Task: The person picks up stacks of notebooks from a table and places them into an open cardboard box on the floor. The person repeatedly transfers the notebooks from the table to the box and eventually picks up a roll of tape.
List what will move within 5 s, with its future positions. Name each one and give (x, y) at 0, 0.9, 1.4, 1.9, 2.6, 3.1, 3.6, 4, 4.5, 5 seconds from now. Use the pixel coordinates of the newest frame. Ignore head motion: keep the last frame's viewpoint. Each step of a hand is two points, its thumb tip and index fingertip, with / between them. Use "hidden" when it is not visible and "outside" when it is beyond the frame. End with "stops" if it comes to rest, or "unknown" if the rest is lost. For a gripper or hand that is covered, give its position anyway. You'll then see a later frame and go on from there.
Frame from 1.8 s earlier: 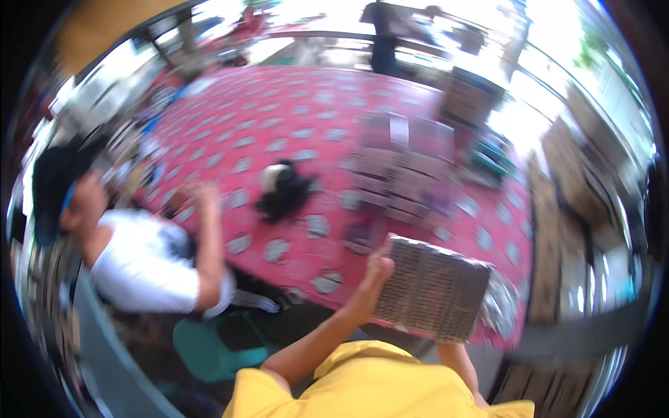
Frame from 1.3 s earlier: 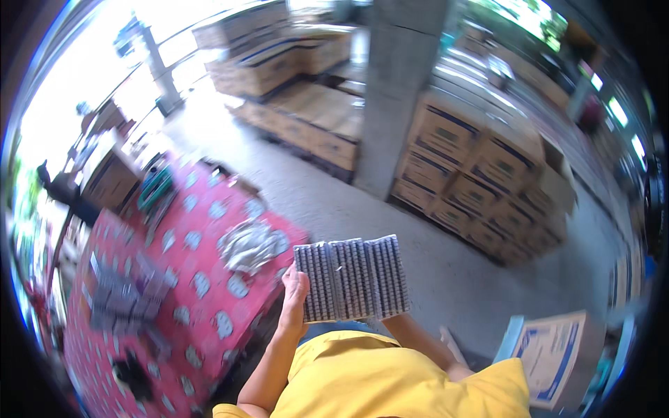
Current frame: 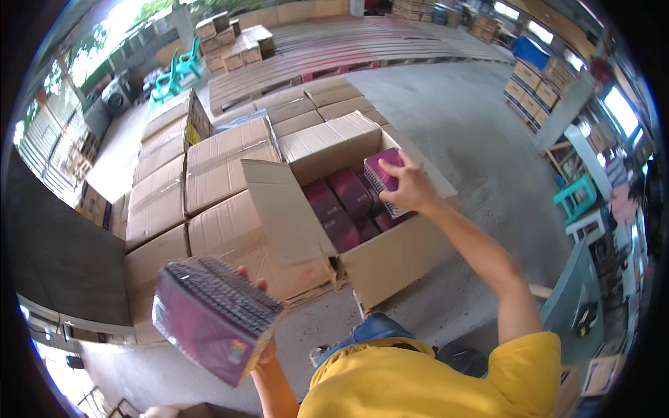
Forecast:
wrapped pack of purple notebooks: (230, 298) (372, 175) (390, 227) hidden hidden hidden hidden hidden hidden hidden
wrapped pack of purple notebooks: (207, 329) (320, 190) (257, 257) (391, 192) (400, 216) hidden hidden hidden hidden hidden
left hand: (213, 334)/(220, 279) (336, 194)/(310, 194) (257, 290)/(244, 273) (344, 196)/(326, 194) (257, 325)/(235, 306) outside/(245, 415) outside unknown
right hand: (387, 197)/(385, 162) (382, 175)/(364, 144) (376, 245)/(374, 220) (381, 194)/(376, 175) (403, 227)/(396, 217) (276, 362)/(264, 403) unknown

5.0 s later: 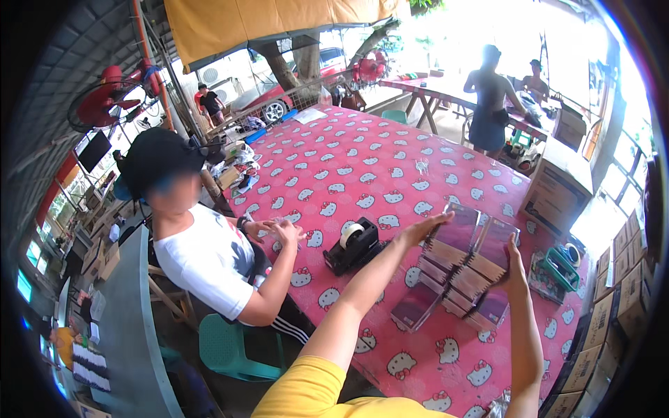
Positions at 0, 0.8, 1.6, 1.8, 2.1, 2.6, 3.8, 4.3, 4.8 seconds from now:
stack of purple spiral notebooks: (492, 249) (497, 350) hidden hidden hidden hidden hidden hidden hidden
wrapped pack of purple notebooks: (458, 227) (465, 322) hidden hidden hidden hidden hidden hidden hidden
left hand: (455, 212)/(456, 219) (461, 324)/(470, 274) unknown
right hand: (520, 233)/(497, 243) (511, 358)/(502, 346) unknown

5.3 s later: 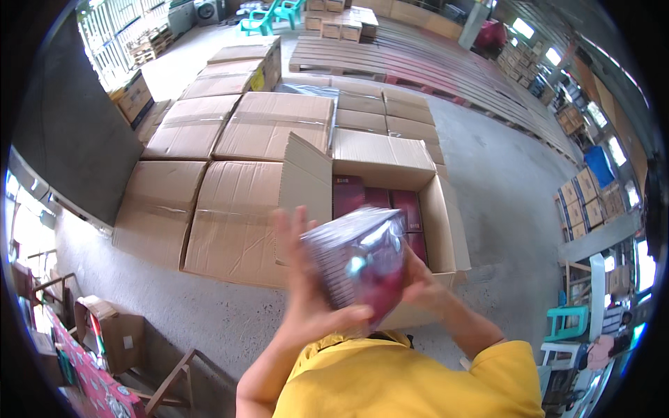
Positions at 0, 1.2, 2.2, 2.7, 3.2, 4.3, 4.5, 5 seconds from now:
left hand: (371, 310)/(284, 213) outside unknown
right hand: (393, 275)/(386, 228) (132, 379)/(116, 356) unknown

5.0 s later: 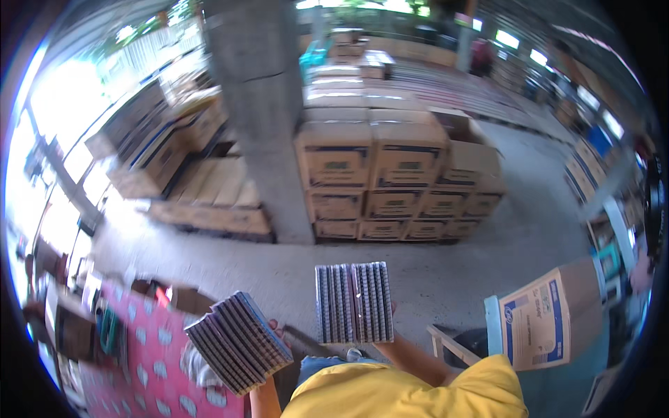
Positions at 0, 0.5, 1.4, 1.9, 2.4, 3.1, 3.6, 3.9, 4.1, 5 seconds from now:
stack of purple spiral notebooks: (238, 342) (382, 160) (439, 127) (467, 119) (455, 135) stops
stack of purple spiral notebooks: (354, 303) (498, 203) (455, 128) (458, 121) (458, 121) (458, 129) hidden hidden hidden hidden
left hand: (237, 341)/(256, 318) (368, 161)/(392, 161) (425, 127)/(429, 130) (461, 118)/(455, 136) (447, 114)/(426, 121) (428, 127)/(412, 132) (403, 158)/(389, 161) (363, 254)/(340, 257) (350, 351)/(327, 355) unknown
right hand: (420, 306)/(394, 295) (521, 220)/(510, 204) (460, 119)/(453, 127) (464, 118)/(460, 127) (451, 132)/(445, 144) (466, 123)/(458, 129) (454, 105)/(454, 103) (360, 129)/(348, 119) (335, 255)/(298, 264) (133, 417)/(148, 412)

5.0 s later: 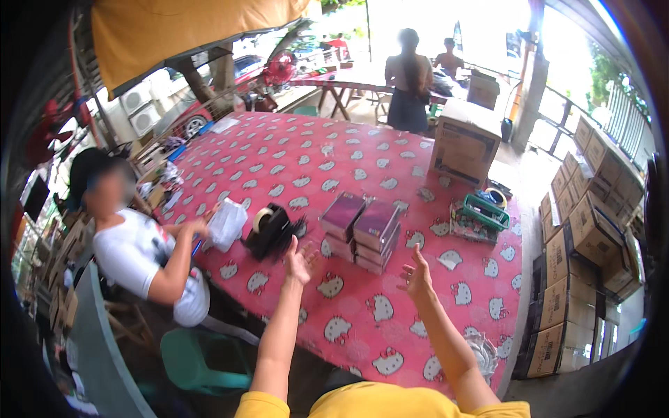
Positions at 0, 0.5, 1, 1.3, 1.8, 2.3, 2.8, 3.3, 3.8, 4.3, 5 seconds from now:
stack of purple spiral notebooks: (376, 224) (383, 235) (380, 263) (384, 328) outside hidden hidden hidden hidden hidden hidden
stack of purple spiral notebooks: (342, 215) (350, 224) (343, 253) (347, 311) outside hidden hidden hidden hidden hidden hidden
left hand: (292, 237)/(312, 242) (349, 211)/(356, 220) (335, 248)/(346, 254) (339, 303)/(349, 302) outside/(465, 413) unknown
right hand: (416, 245)/(412, 255) (391, 225)/(393, 233) (386, 242)/(393, 247) (390, 324)/(402, 314) unknown

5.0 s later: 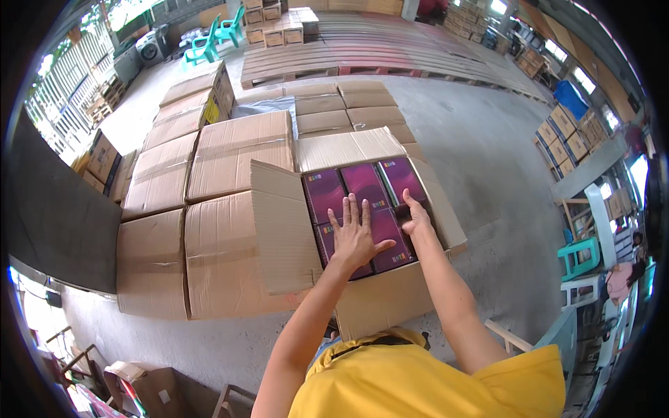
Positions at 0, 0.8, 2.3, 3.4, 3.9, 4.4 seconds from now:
stack of purple spiral notebooks: (402, 181) hidden hidden hidden hidden (407, 241)
wrapped pack of purple notebooks: hidden hidden hidden outside outside (203, 361)
wrapped pack of purple notebooks: hidden hidden hidden outside outside (444, 316)
right hand: (406, 185)/(396, 195) (243, 321)/(208, 305) unknown

